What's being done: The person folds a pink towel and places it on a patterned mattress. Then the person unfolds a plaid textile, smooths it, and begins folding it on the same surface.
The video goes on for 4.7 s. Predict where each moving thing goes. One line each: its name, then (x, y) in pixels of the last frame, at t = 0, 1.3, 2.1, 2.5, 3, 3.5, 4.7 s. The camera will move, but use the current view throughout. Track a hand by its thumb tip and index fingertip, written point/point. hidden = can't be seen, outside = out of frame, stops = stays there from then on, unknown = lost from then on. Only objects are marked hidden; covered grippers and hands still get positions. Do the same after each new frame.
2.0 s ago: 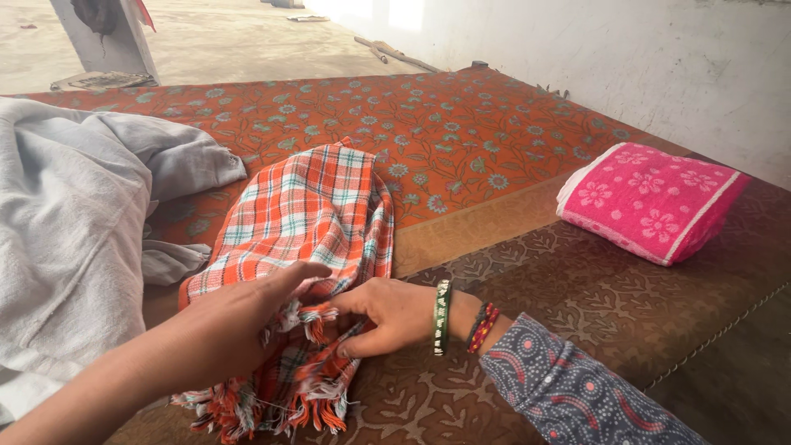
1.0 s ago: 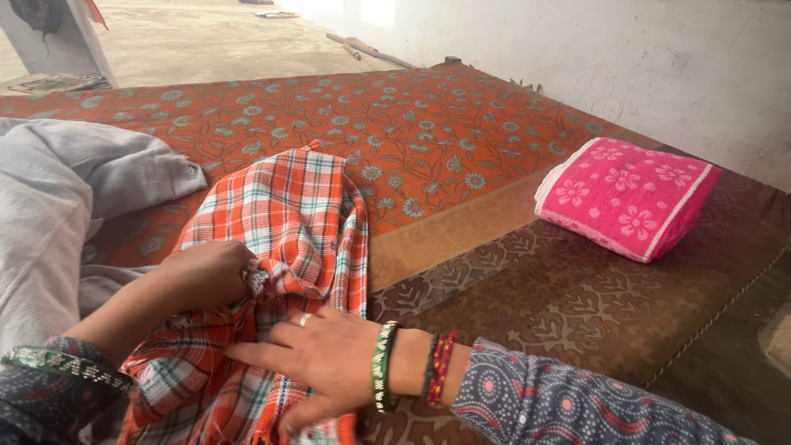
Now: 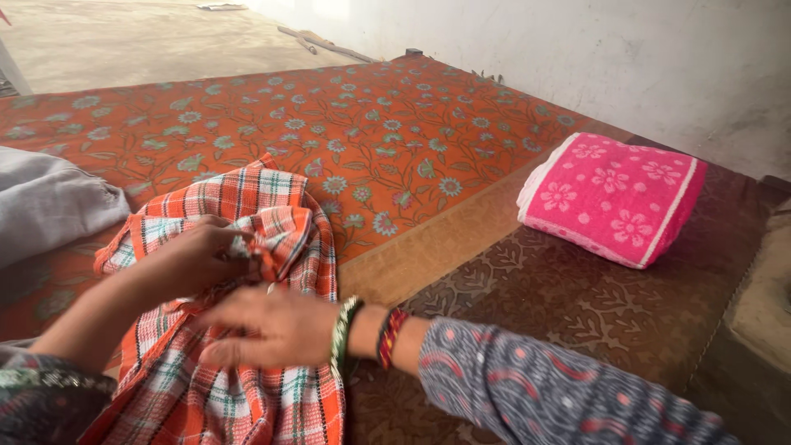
orange and white plaid fringed cloth: (241, 290) (193, 259) (181, 317) (156, 354) (226, 372) (219, 372) (249, 323)
left hand: (254, 263)/(247, 250) (210, 396)/(244, 331) (63, 444)/(137, 367) (57, 424)/(59, 395) outside outside (139, 297)/(152, 263)
right hand: (223, 369)/(204, 336) (231, 247)/(211, 222) outside outside outside outside outside

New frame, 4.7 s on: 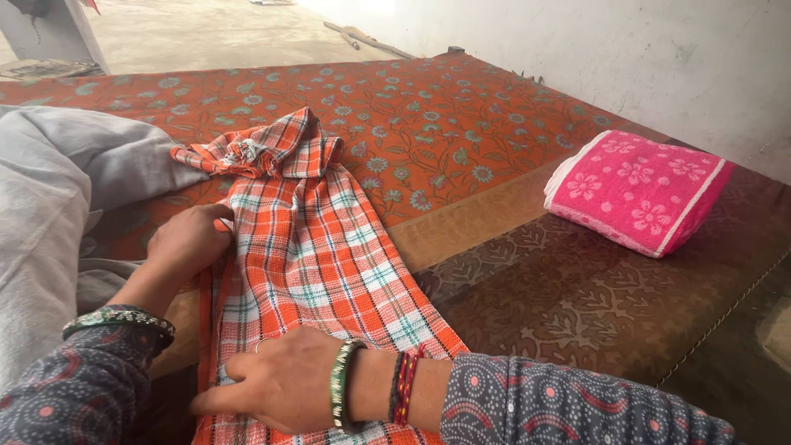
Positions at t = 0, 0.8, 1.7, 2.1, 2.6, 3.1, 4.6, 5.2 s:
orange and white plaid fringed cloth: (309, 260) (288, 287) (279, 285) (273, 288) (275, 270) (275, 290) (274, 301) (285, 301)
left hand: (223, 237)/(232, 213) (191, 236)/(178, 211) (218, 223)/(196, 238) (185, 229)/(164, 223) (271, 302)/(260, 247) (238, 419)/(273, 372) (173, 442)/(246, 392) outside/(267, 399)
right hand: (246, 410)/(198, 410) (245, 404)/(170, 403) outside outside/(132, 442) (292, 344)/(278, 292) (372, 363)/(333, 343) (363, 377)/(318, 379) (416, 364)/(357, 362)

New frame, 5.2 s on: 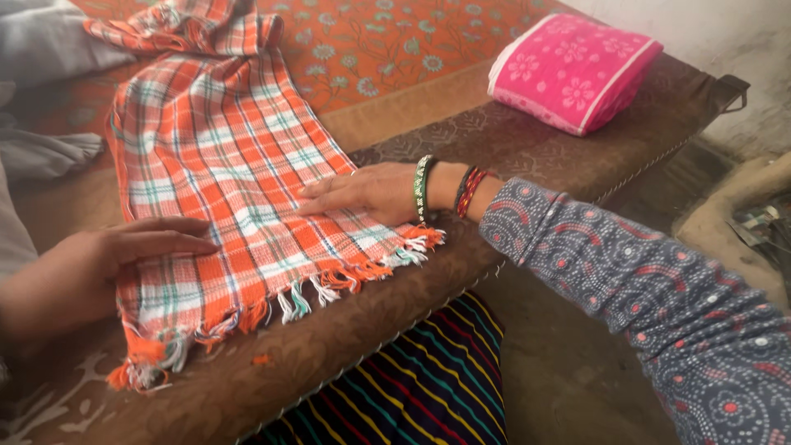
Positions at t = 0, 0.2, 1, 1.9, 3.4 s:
orange and white plaid fringed cloth: (222, 155) (218, 162) (235, 154) (227, 149) (205, 112)
left hand: (145, 290)/(215, 244) (157, 309)/(217, 246) (151, 312)/(211, 262) (165, 293)/(196, 265) (150, 193)/(133, 129)
right hand: (352, 217)/(295, 210) (371, 202)/(302, 210) (372, 214)/(342, 206) (365, 201)/(342, 207) (333, 142)/(338, 128)

